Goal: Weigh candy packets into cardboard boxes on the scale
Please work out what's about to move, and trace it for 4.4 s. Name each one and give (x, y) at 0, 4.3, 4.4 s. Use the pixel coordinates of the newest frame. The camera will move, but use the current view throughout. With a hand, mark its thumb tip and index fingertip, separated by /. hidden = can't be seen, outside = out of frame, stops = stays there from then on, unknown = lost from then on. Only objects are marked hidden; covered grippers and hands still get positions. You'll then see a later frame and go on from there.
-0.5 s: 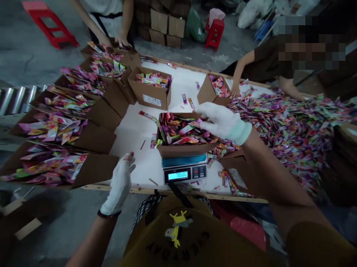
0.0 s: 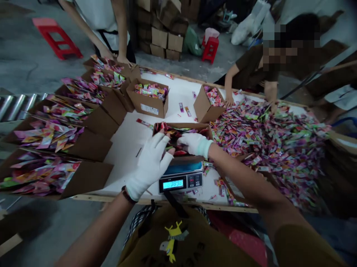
cardboard box of candy packets: (181, 142) (143, 106) (143, 106)
cardboard box of candy packets: hidden (197, 144) (180, 146)
right hand: (183, 148)/(177, 146) (186, 163)/(182, 163) (168, 164)/(165, 164)

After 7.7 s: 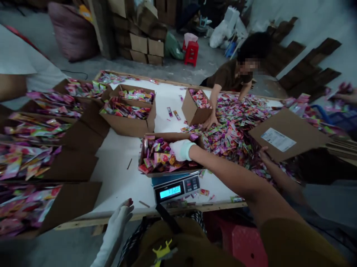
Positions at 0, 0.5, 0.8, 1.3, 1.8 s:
small bunch of candy packets: hidden (138, 153) (141, 150) (147, 146) (151, 142)
left hand: (127, 203)/(129, 201) (139, 166)/(133, 163) unknown

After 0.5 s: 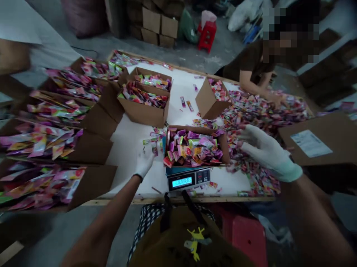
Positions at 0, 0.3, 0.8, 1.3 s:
small bunch of candy packets: (152, 141) (155, 138) (160, 135) (165, 130)
right hand: (237, 144)/(238, 127) (249, 169)/(250, 160) (245, 177)/(245, 171) (236, 185)/(236, 180)

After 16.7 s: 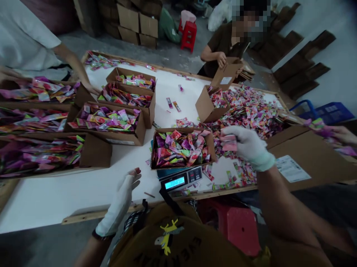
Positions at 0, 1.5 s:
left hand: (134, 171)/(137, 171) (141, 169)/(143, 169)
right hand: (222, 143)/(218, 136) (226, 158)/(221, 153)

